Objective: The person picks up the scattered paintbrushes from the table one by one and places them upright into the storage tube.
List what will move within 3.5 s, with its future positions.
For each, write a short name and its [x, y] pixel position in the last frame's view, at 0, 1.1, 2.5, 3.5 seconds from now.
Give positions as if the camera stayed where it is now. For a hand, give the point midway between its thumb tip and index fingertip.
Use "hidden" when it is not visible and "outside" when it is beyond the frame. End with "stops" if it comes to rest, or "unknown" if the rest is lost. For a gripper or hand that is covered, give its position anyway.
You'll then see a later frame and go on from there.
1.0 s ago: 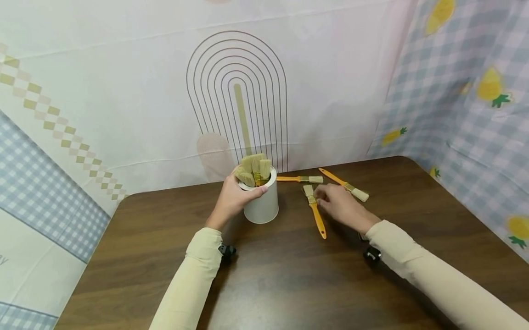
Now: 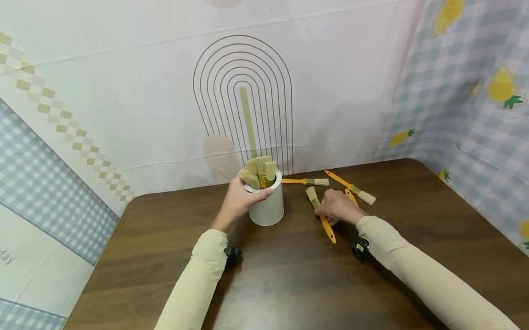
orange-handled paintbrush: [321, 214] [280, 141] [263, 178] hidden
right hand: [323, 213] [279, 141] [263, 170] [313, 156]

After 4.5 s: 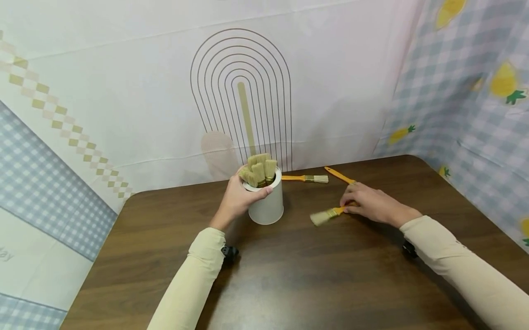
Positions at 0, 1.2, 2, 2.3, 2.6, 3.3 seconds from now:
orange-handled paintbrush: [340, 211] [332, 211] [329, 212] [326, 204] [322, 184] [286, 139]
right hand: [345, 211] [337, 206] [328, 216] [325, 205] [321, 182] [285, 139]

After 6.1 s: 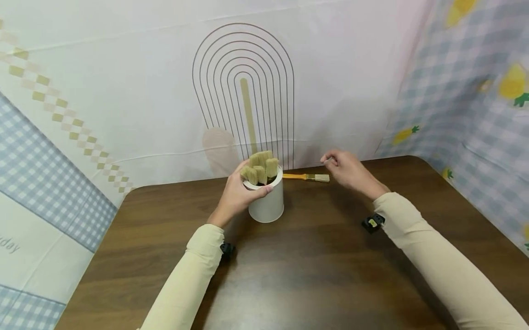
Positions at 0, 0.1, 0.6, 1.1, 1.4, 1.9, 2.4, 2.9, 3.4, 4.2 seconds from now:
orange-handled paintbrush: [344, 178] [344, 178] [348, 177] [354, 186] [352, 194] [345, 208] [345, 208] [349, 205] [343, 184] [271, 128]
right hand: [325, 162] [331, 161] [344, 178] [352, 186] [353, 198] [348, 207] [349, 202] [348, 201] [342, 173] [289, 122]

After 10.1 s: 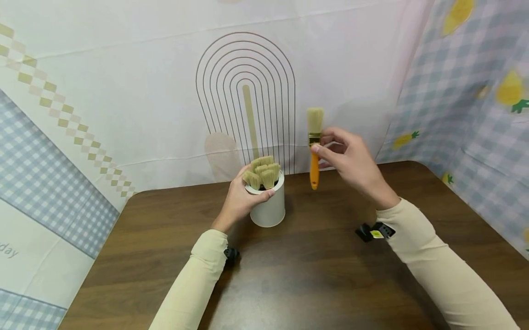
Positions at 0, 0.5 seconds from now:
orange-handled paintbrush: [315, 148] [283, 153]
right hand: [314, 144] [284, 151]

